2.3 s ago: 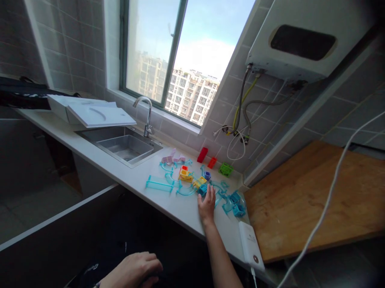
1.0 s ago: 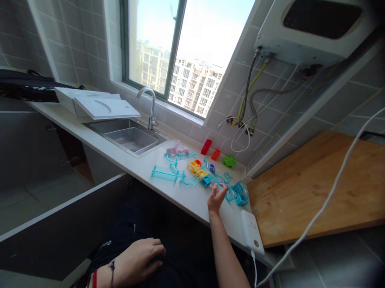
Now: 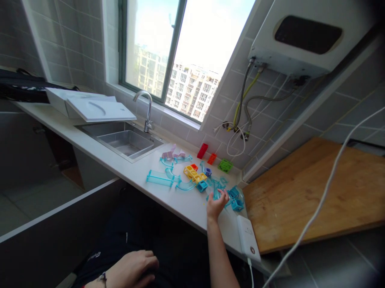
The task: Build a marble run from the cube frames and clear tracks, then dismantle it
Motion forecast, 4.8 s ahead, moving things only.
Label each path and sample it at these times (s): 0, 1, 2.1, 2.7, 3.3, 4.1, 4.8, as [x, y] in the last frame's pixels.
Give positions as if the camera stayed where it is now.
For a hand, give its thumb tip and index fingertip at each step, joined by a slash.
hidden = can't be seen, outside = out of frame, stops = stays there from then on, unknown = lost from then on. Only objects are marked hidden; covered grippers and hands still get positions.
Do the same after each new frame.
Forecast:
orange cube frame: [194, 167] [206, 167] [201, 155] [224, 148] [221, 150] [218, 151] [217, 152]
left hand: [150, 278]/[155, 276] [199, 168]/[197, 164] [198, 157]/[196, 156] [219, 147]/[220, 150] unknown
right hand: [214, 192]/[218, 190] [206, 193]/[204, 190] [189, 178]/[193, 171] [192, 178]/[191, 177] [189, 178]/[188, 177] stops

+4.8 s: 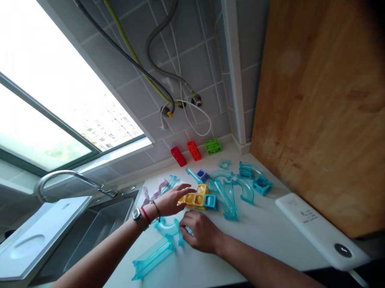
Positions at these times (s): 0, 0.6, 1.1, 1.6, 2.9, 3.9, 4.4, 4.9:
yellow cube frame: [182, 200] hidden hidden [180, 213] outside [230, 277] [231, 276] [218, 267]
yellow cube frame: [190, 200] hidden hidden [184, 200] [206, 265] [240, 255] [241, 253] [243, 240]
joined pair of yellow cube frames: [201, 195] [201, 189] [201, 188] [188, 188] [184, 221] stops
blue cube frame: [210, 202] hidden hidden hidden [199, 206] [209, 207] stops
left hand: [188, 206]/[195, 194] [200, 208]/[202, 200] [195, 201]/[197, 194] [173, 204]/[183, 191] outside/[201, 283] outside/[240, 276] [227, 287]/[239, 274] [212, 280]/[213, 253]
right hand: [183, 229]/[181, 232] [198, 198]/[195, 201] [198, 200]/[194, 201] [198, 202]/[194, 203] [201, 209]/[191, 198] [250, 271]/[229, 246] [239, 264]/[231, 250] [241, 252]/[233, 236]

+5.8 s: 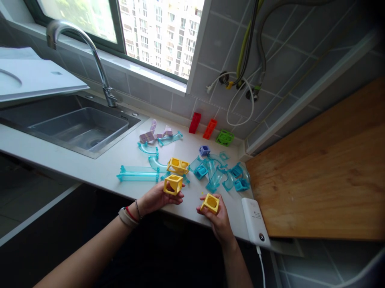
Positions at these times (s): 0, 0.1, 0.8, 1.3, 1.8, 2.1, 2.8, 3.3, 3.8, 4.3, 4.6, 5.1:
yellow cube frame: [173, 186] [176, 189] [178, 196] [179, 195] [179, 194] [179, 194] [177, 197] [176, 197] [176, 195] [187, 201] [187, 200] [180, 198]
yellow cube frame: [211, 204] [212, 203] [213, 203] [193, 198] [192, 197] [192, 197] [190, 201] [190, 201] [191, 196] [198, 192] [199, 192] [190, 194]
left hand: [177, 184]/[185, 188] [178, 184]/[184, 190] [181, 193]/[184, 187] [181, 191]/[184, 186] [182, 190]/[184, 186] [178, 188]/[178, 180] [180, 205]/[183, 186] [178, 207]/[181, 187] [179, 204]/[181, 187] [188, 202]/[200, 194] [186, 202]/[198, 194] [179, 208]/[185, 193]
right hand: [205, 208]/[211, 199] [204, 207]/[211, 198] [218, 200]/[210, 198] [191, 193]/[189, 193] [188, 198]/[189, 191] [184, 204]/[189, 191] [185, 207]/[188, 193] [184, 210]/[188, 194] [183, 210]/[191, 189] [193, 204]/[188, 198] [191, 200]/[189, 199] [195, 196]/[192, 195]

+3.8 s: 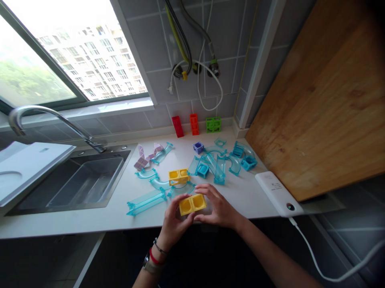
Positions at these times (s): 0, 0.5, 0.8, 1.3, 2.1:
yellow cube frame: [186, 206] [196, 209] [196, 208] [189, 209] [190, 210]
yellow cube frame: [199, 202] [203, 195] [205, 194] [198, 200] [201, 202]
left hand: [193, 214]/[187, 197] [199, 209]/[204, 198] [197, 209]/[203, 198] [194, 218]/[192, 202] [181, 183]/[181, 163]
right hand: [197, 220]/[195, 195] [201, 210]/[197, 205] [200, 207]/[199, 205] [202, 200]/[200, 200] [200, 205]/[195, 195]

